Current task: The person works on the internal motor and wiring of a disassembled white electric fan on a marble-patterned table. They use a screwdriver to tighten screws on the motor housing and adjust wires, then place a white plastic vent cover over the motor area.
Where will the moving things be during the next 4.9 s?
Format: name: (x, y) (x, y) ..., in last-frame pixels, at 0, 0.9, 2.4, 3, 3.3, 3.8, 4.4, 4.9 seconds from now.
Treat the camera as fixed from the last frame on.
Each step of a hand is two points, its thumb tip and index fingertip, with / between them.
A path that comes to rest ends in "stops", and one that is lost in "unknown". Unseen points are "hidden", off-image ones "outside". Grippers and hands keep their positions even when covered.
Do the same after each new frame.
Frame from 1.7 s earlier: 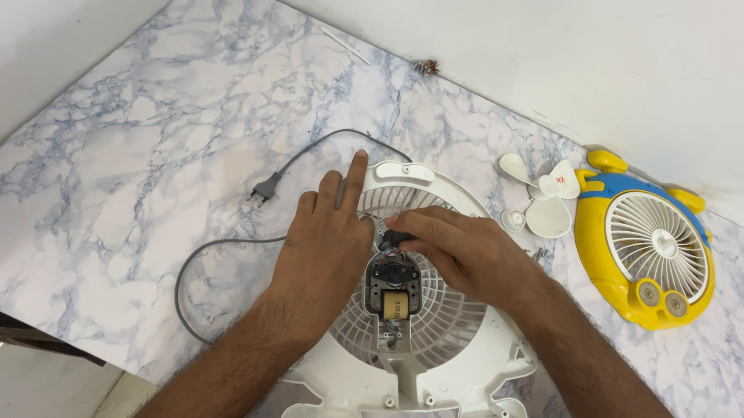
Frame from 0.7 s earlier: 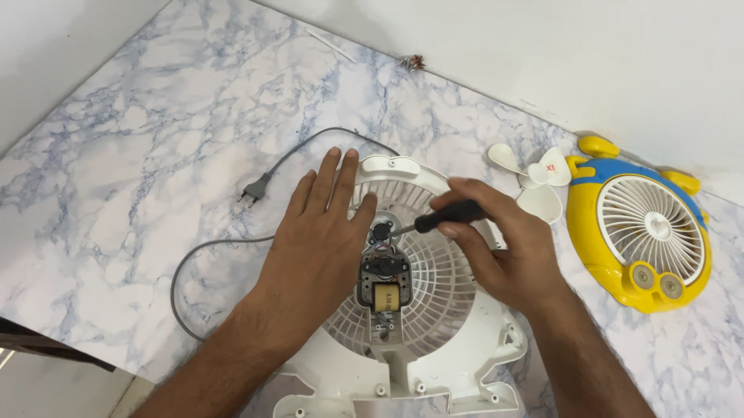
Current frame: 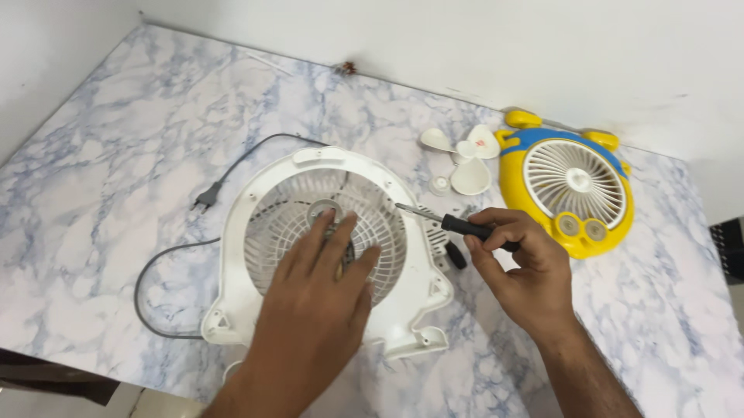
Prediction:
large black-handled screwdriver: (462, 226) (480, 255) hidden hidden hidden (473, 246) stops
white plastic vent cover: (435, 239) (435, 239) (451, 193) (428, 205) (360, 230) (330, 234) (332, 257) (332, 251)
left hand: (365, 288)/(371, 250) (463, 351)/(423, 278) (451, 344)/(414, 290) (355, 305)/(371, 267) (300, 283)/(299, 232) (304, 263)/(304, 218) (315, 305)/(315, 226) (313, 290)/(306, 222)
right hand: (471, 246)/(487, 247) (488, 280)/(488, 274) (448, 243)/(471, 172) (424, 256)/(439, 160) (360, 279)/(363, 199) (333, 291)/(338, 198) (360, 302)/(333, 224) (359, 292)/(344, 220)

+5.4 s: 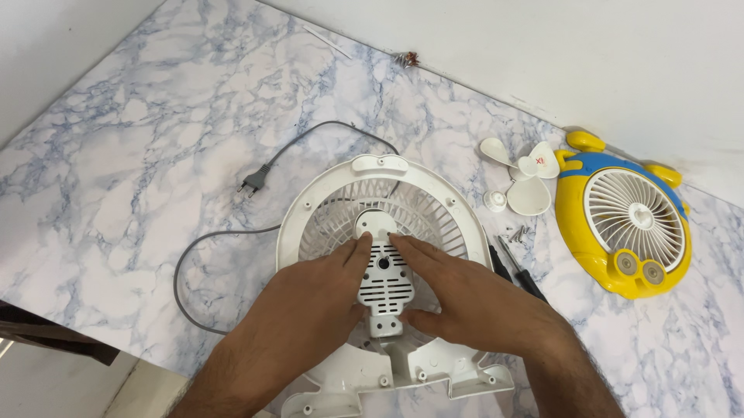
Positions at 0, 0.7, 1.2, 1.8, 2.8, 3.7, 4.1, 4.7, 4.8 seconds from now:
left hand: (358, 313)/(365, 235) (359, 310)/(362, 247) (359, 316)/(362, 245) (360, 313)/(364, 254) (363, 310)/(354, 229) (341, 256)/(369, 199) (345, 232)/(374, 202) (355, 242)/(376, 216) (358, 242)/(384, 212)

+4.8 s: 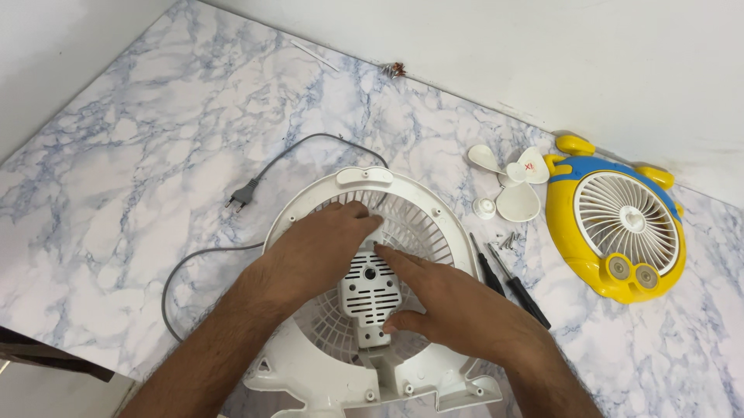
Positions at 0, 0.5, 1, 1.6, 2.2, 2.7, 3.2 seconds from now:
white plastic vent cover: (370, 283) (368, 284) (372, 284) (413, 308) stops
left hand: (351, 250)/(376, 220) (349, 259)/(372, 232) (326, 278)/(368, 229) (447, 322)/(452, 241) (492, 335)/(512, 257) (446, 345)/(429, 276) (476, 352)/(474, 313)
right hand: (392, 325)/(378, 248) (393, 325)/(383, 253) (392, 331)/(385, 239) (538, 243)/(530, 218) (515, 254)/(508, 249) (520, 246)/(514, 243) (503, 288)/(486, 254)

